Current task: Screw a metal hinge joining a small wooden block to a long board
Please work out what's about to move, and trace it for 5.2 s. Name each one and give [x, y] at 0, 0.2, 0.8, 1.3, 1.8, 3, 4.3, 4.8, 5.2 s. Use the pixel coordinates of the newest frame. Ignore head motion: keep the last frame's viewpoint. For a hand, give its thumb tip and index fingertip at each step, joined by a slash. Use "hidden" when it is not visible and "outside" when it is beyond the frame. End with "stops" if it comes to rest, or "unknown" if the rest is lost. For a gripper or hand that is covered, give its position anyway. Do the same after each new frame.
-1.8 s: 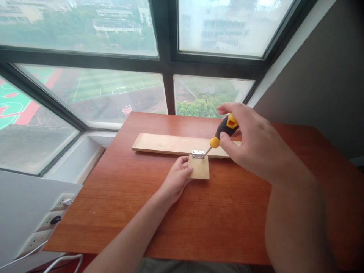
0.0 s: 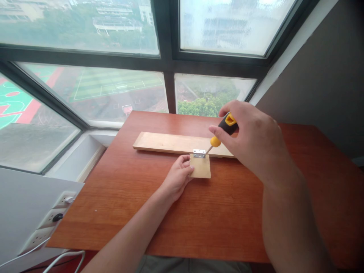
yellow and black screwdriver: [221, 134] [220, 132] [219, 133] [220, 133] [221, 131] [219, 132] [215, 134] [213, 136] [203, 139]
right hand: [216, 128]/[220, 118] [220, 127]/[218, 109] [222, 128]/[213, 108] [224, 131]/[215, 106] [221, 126]/[218, 108] [218, 132]/[214, 115] [215, 129]/[217, 120] [211, 131]/[214, 123] [205, 140]/[194, 118]

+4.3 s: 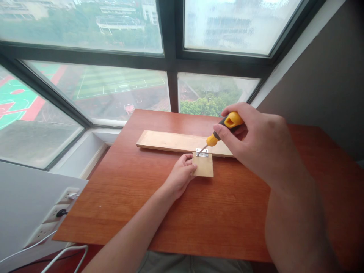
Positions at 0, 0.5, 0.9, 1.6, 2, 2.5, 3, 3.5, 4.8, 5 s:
yellow and black screwdriver: [219, 133] [217, 135] [207, 137] [217, 132] [214, 132] [206, 135] [206, 135] [206, 133] [207, 135] [207, 137]
right hand: [219, 128]/[222, 119] [215, 130]/[219, 121] [209, 138]/[198, 116] [215, 126]/[218, 112] [210, 121]/[216, 117] [201, 126]/[203, 119] [199, 129]/[200, 121] [200, 129]/[206, 115] [206, 126]/[202, 123] [201, 124]/[206, 119]

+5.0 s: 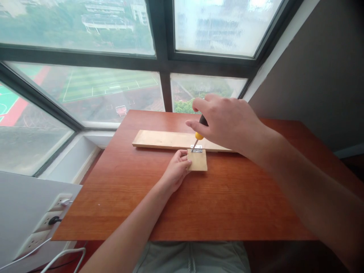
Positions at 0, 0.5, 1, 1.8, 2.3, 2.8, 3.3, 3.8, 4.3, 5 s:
yellow and black screwdriver: [200, 133] [199, 132] [199, 133] [209, 127] [229, 134] [224, 146] [222, 147] stops
small wooden block with hinge: [197, 160] [197, 160] [197, 160] [198, 160] [195, 160] [195, 160] [197, 161] [197, 140] [196, 139] [197, 160]
left hand: [195, 161]/[190, 154] [195, 161]/[189, 154] [195, 161]/[189, 154] [195, 162]/[191, 153] [184, 155]/[183, 151] [179, 157]/[184, 157] [185, 163]/[190, 158] [192, 138]/[191, 138] [194, 133]/[188, 137] [185, 169]/[193, 167]
right hand: [193, 120]/[198, 116] [198, 118]/[195, 114] [200, 119]/[197, 115] [205, 115]/[202, 104] [241, 130]/[237, 133] [217, 148]/[220, 154] [216, 148]/[218, 155] stops

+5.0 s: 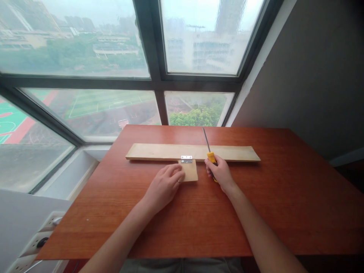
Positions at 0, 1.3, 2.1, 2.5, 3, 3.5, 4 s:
yellow and black screwdriver: [211, 157] [224, 155] [228, 158] [228, 156] [228, 155] [228, 156] [226, 151]
small wooden block with hinge: [189, 171] [202, 160] [212, 156] stops
long wooden board: [192, 153] [205, 144] [215, 141] stops
left hand: [177, 181]/[185, 178] [187, 150]/[189, 144] [197, 146]/[199, 140] [197, 147]/[199, 140] [191, 145]/[191, 147] [186, 161]/[177, 175] [190, 165]/[186, 176]
right hand: [205, 159]/[208, 164] [221, 157]/[223, 161] [225, 158]/[228, 161] [226, 156]/[228, 153] [226, 156]/[230, 150] [226, 157]/[230, 150] [226, 154]/[228, 150]

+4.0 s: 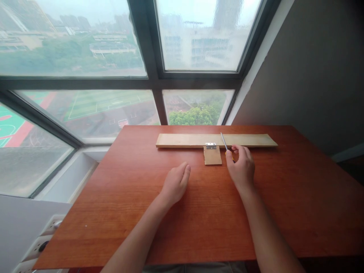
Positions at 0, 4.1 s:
yellow and black screwdriver: [227, 150] [230, 159]
right hand: [227, 153]/[228, 149] [190, 174]/[197, 183]

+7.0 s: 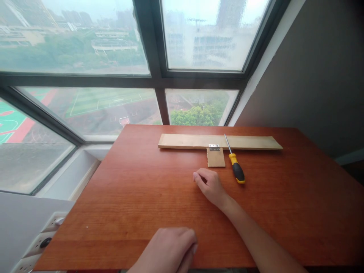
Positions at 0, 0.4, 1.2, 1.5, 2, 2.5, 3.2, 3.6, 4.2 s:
yellow and black screwdriver: [234, 161] [234, 161] [234, 161] [234, 161] [234, 161] [231, 156] [213, 159] [212, 162] [210, 155]
small wooden block with hinge: [216, 158] [216, 158] [216, 158] [216, 158] [216, 158] [214, 157] [198, 174] [194, 176] [195, 176]
long wooden board: [219, 142] [219, 142] [219, 142] [219, 142] [219, 142] [217, 141] [200, 155] [195, 156] [198, 156]
right hand: [195, 174]/[198, 184] [203, 168]/[207, 179] [201, 170]/[205, 179] [201, 171]/[204, 179] [223, 158]/[221, 156] [230, 162]/[231, 150] [211, 162]/[210, 154] [212, 167]/[212, 153] [216, 163]/[215, 153]

